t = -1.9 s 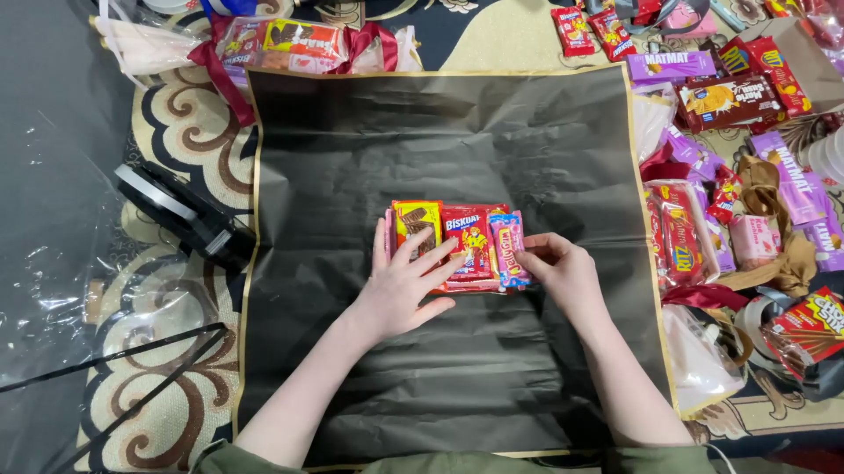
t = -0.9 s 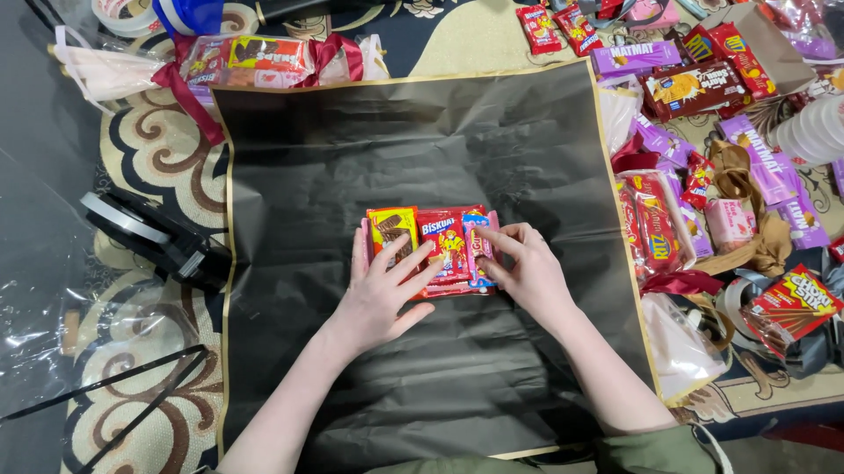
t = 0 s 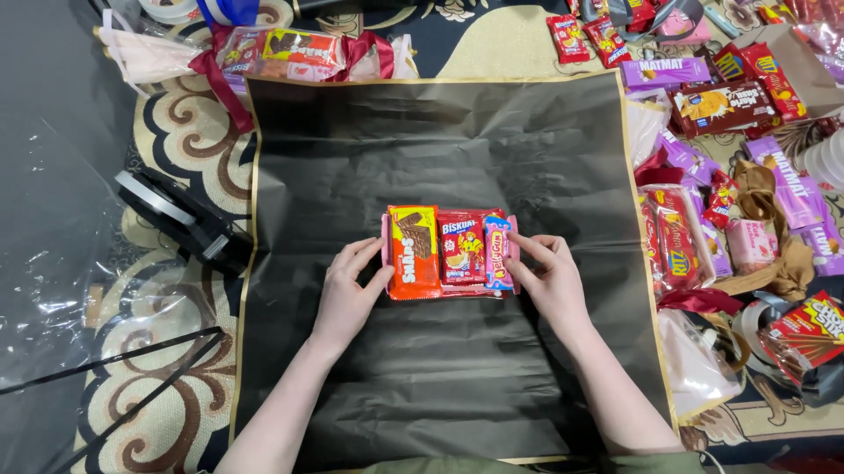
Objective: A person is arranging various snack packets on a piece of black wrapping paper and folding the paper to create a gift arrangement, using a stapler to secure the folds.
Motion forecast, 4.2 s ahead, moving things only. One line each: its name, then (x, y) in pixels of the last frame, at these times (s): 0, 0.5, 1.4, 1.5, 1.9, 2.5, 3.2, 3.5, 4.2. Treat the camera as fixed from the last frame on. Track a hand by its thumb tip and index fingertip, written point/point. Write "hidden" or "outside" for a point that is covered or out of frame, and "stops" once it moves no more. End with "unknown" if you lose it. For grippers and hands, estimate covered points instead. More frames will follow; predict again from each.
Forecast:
pink jelly gum packet: hidden hidden hidden hidden hidden hidden (825, 196) (767, 193) (500, 249)
small red snack packet: (720, 199) (720, 199) (730, 193) (748, 196) (736, 198) stops
gold satin ribbon: (781, 250) (781, 250) (781, 250) (781, 250) (781, 250) (805, 251) (752, 233) stops
left hand: (392, 270)/(386, 239) (373, 272)/(374, 246) (344, 277)/(355, 267) (345, 277)/(356, 267) (346, 276)/(358, 266) (343, 277)/(356, 267) (345, 275)/(358, 266) (347, 277)/(358, 268) (441, 291)/(450, 269)
right hand: (508, 264)/(512, 236) (571, 239)/(569, 216) (715, 216)/(710, 209) (722, 224)/(729, 206) (707, 279)/(713, 269) (792, 266)/(771, 258) (840, 207)/outside (772, 205)/(785, 204) (507, 250)/(513, 245)

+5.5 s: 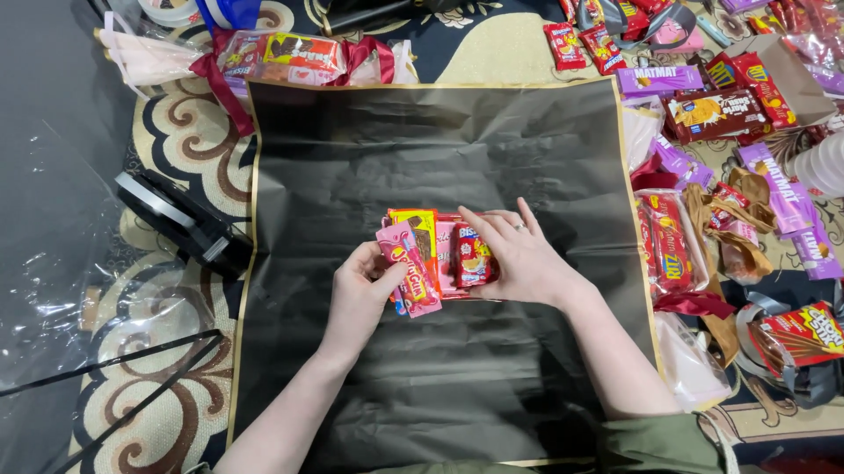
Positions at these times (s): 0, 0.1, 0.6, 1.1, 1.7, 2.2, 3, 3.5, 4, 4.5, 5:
orange and yellow Snaps packet: (415, 229) (415, 229) (415, 229) (376, 222) (416, 257) (416, 244) (413, 254) stops
red Biskuat packet: (473, 255) (482, 256) (491, 238) (491, 241) (490, 244) (492, 252) (490, 253) stops
blue and pink candy packet: (398, 300) (404, 298) (442, 273) (443, 270) hidden hidden hidden hidden hidden hidden hidden
pink jelly gum packet: (409, 269) (414, 266) (458, 244) (456, 248) (453, 252) stops
left hand: (409, 266)/(403, 251) (416, 264)/(410, 249) (459, 242)/(441, 220) (437, 244)/(435, 228) (430, 275)/(417, 220) (461, 281)/(456, 219) (386, 243)/(382, 222) (387, 262)/(389, 255) (383, 263)/(385, 239) (391, 263)/(392, 247) (230, 276)/(228, 269)
right hand: (470, 297)/(458, 206) (482, 297)/(467, 209) (465, 287)/(464, 264) (467, 281)/(464, 271) (462, 284)/(459, 276) (483, 309)/(495, 220) (534, 254)/(531, 240) (512, 262)/(518, 247) (511, 270)/(509, 245) (509, 268)/(500, 252) (524, 263)/(516, 247)

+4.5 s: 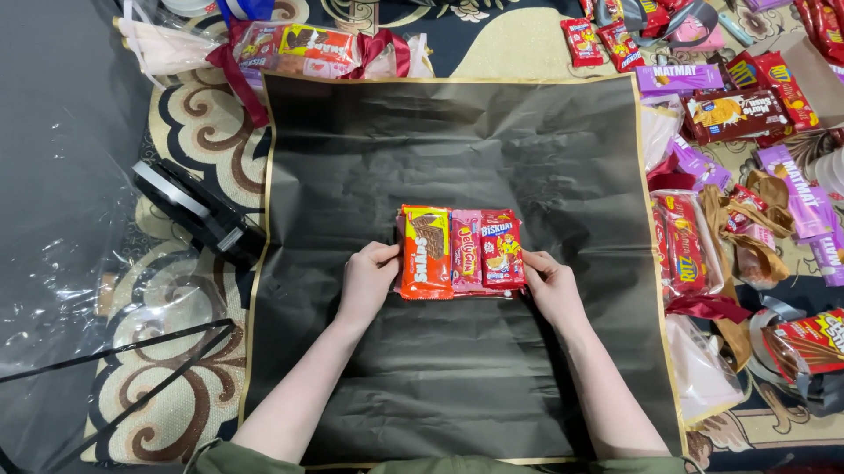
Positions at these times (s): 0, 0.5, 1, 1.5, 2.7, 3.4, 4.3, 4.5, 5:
strip of clear tape: hidden hidden hidden (261, 266) (323, 331) (366, 332) (385, 331) (428, 291) (462, 237)
left hand: (400, 259)/(402, 243) (241, 269)/(239, 263) (254, 269)/(257, 267) (259, 282)/(268, 282) (236, 259)/(251, 245) (238, 248)/(240, 249) (258, 250)/(257, 247) (278, 236)/(275, 237) (332, 225)/(317, 228)
right hand: (519, 267)/(510, 251) (537, 262)/(529, 247) (325, 333)/(302, 297) (308, 286)/(276, 268) (372, 377)/(379, 397) (469, 399)/(468, 411) (495, 388)/(492, 397) (569, 319)/(563, 330) (588, 244)/(598, 260)

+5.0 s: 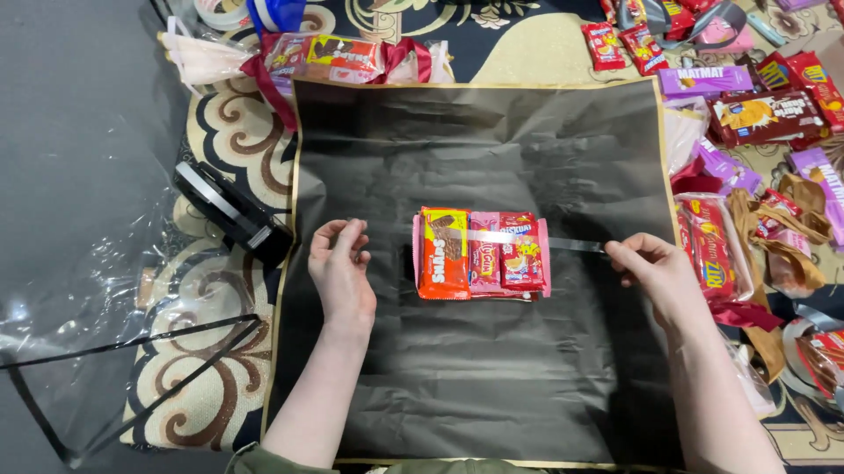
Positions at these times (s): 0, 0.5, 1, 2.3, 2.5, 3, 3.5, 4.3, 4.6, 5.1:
strip of clear tape: (483, 237) (509, 239) (514, 226) (516, 234) (520, 235) (515, 244) (503, 246) (486, 250) stops
left hand: (357, 223)/(343, 226) (372, 236)/(371, 235) (388, 244)/(383, 245) (399, 252)/(403, 254) (400, 251)/(404, 250) (398, 252)/(404, 250) (395, 244)/(401, 237) (564, 331)/(549, 277) (559, 326)/(546, 272) (527, 279)/(533, 259)
right hand: (610, 246)/(620, 262) (640, 233)/(651, 251) (640, 195)/(655, 211) (628, 207)/(640, 218) (633, 216)/(647, 231) (628, 235)/(644, 251) (608, 247)/(617, 259) (562, 251)/(594, 263) (552, 255)/(587, 264) (540, 255)/(575, 263)

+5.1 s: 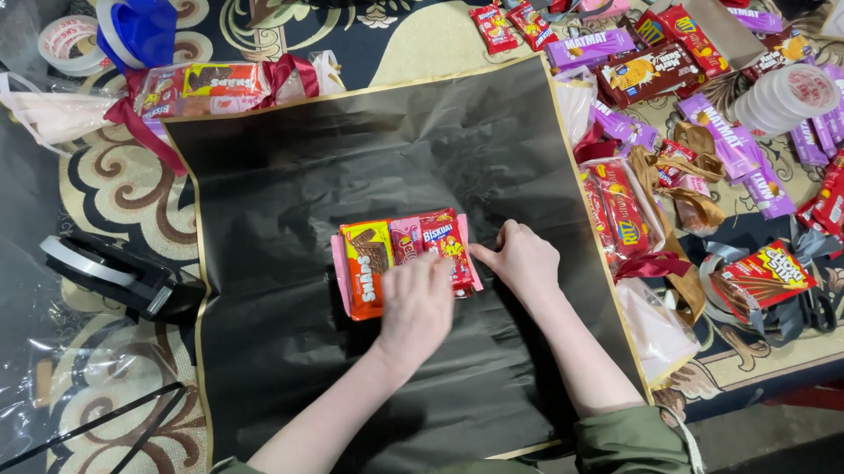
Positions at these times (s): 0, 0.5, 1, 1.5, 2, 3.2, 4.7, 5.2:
left hand: (450, 282)/(451, 261) (322, 278)/(327, 269) (330, 283)/(331, 272) (332, 272)/(333, 262) (330, 276)/(332, 268) (335, 276)/(337, 271) stops
right hand: (468, 251)/(503, 250) (463, 254)/(498, 251) (461, 251)/(500, 255) (460, 250)/(503, 254) (463, 255)/(501, 246) (498, 250)/(484, 242) (467, 256)/(473, 250) (470, 258)/(474, 252)

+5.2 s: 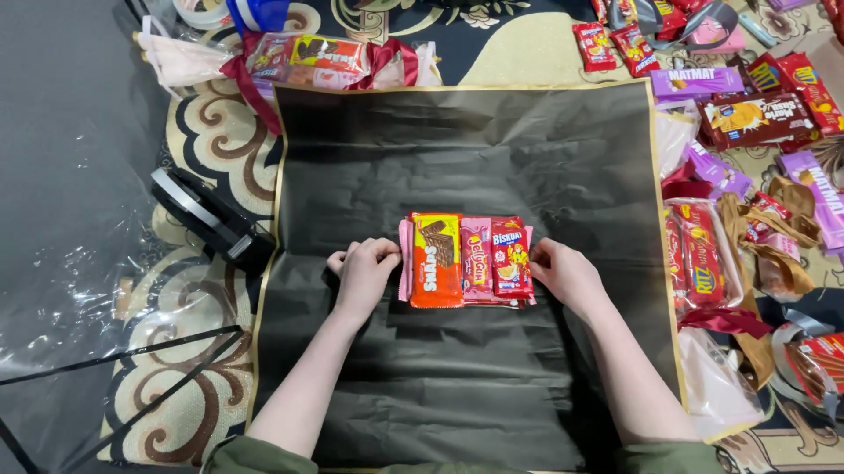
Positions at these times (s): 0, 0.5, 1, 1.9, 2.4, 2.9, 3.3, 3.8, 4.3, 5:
left hand: (397, 257)/(399, 257) (400, 258)/(401, 253) (392, 272)/(400, 268) (392, 284)/(399, 257) (396, 281)/(403, 258) (404, 287)/(405, 252) (417, 317)/(398, 254) (411, 310)/(398, 255) (421, 316)/(396, 249) (420, 311)/(391, 247)
right hand: (528, 270)/(533, 265) (528, 270)/(533, 264) (538, 273)/(533, 270) (563, 292)/(538, 263) (540, 294)/(530, 271) (535, 278)/(528, 248) (519, 315)/(530, 245) (515, 302)/(529, 247) (521, 209)/(506, 202) (514, 214)/(500, 214)

